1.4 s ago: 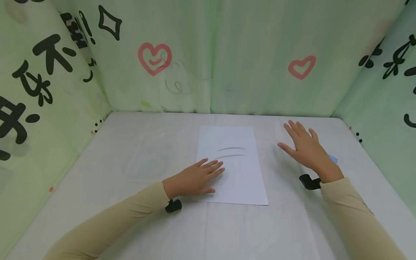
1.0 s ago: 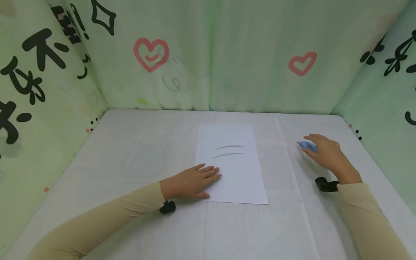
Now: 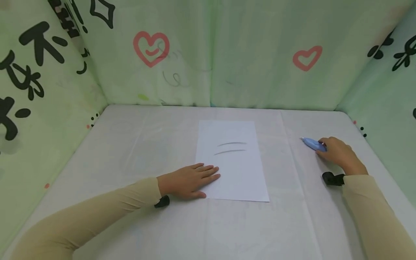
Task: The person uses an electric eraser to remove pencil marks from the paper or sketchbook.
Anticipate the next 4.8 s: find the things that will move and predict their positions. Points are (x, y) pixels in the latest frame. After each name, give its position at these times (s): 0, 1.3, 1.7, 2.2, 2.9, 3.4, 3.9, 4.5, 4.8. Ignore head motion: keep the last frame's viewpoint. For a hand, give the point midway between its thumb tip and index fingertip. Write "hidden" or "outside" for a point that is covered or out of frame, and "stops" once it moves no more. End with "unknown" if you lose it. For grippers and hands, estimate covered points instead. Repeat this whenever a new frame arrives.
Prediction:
blue electric eraser: (315, 144) (271, 148) (267, 145) (264, 141) (265, 138) (263, 137) (261, 135) (259, 135) (257, 136)
right hand: (322, 147) (278, 149) (273, 146) (271, 144) (272, 139) (271, 139) (270, 136) (267, 137) (266, 138)

